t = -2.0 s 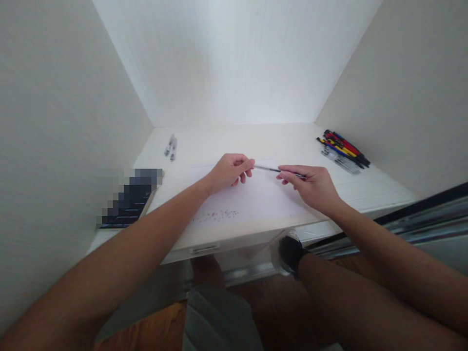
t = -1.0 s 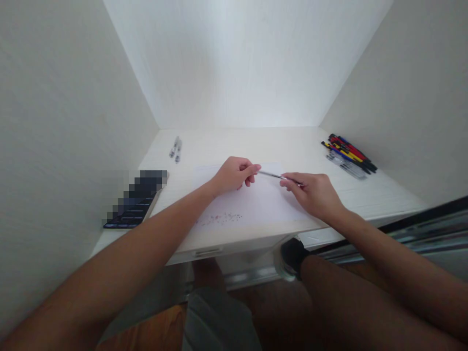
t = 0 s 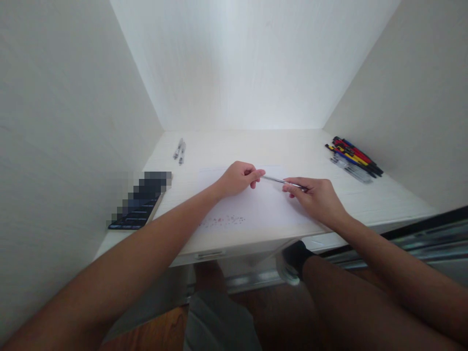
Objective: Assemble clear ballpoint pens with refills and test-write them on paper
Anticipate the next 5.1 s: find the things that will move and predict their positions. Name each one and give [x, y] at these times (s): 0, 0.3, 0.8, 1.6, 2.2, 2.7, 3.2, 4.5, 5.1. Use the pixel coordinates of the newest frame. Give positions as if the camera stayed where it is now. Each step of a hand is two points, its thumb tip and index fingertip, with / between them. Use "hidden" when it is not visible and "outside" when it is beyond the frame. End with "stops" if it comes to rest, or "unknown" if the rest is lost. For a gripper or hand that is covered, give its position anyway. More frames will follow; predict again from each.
clear ballpoint pen: [285, 183] [292, 171] [295, 166] [299, 172] [274, 209] [272, 204] [269, 207] [265, 157] [260, 158]
left hand: [265, 171]/[256, 185] [266, 169]/[260, 182] [268, 170]/[264, 182] [269, 172]/[263, 184] [254, 152]/[261, 171] [257, 154]/[261, 173] [260, 157]/[262, 174] [272, 199]/[253, 196] [280, 211]/[258, 209]
right hand: [285, 186]/[282, 183] [297, 166]/[294, 169] [331, 137]/[280, 162] [268, 165]/[266, 181] [245, 215]/[244, 216] [247, 214]/[251, 222] [245, 217]/[245, 221] [250, 161]/[251, 163] [246, 163]/[247, 167]

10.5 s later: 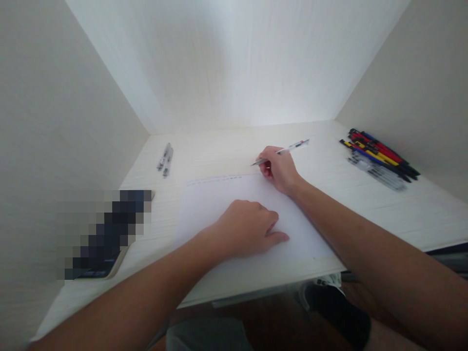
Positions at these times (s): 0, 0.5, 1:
clear ballpoint pen: [282, 152] [307, 139] [303, 142]
left hand: [287, 236]/[262, 235] [286, 236]/[261, 233] [294, 230]/[267, 229]
right hand: [261, 157]/[263, 164] [318, 107]/[300, 138] [319, 109]/[303, 145]

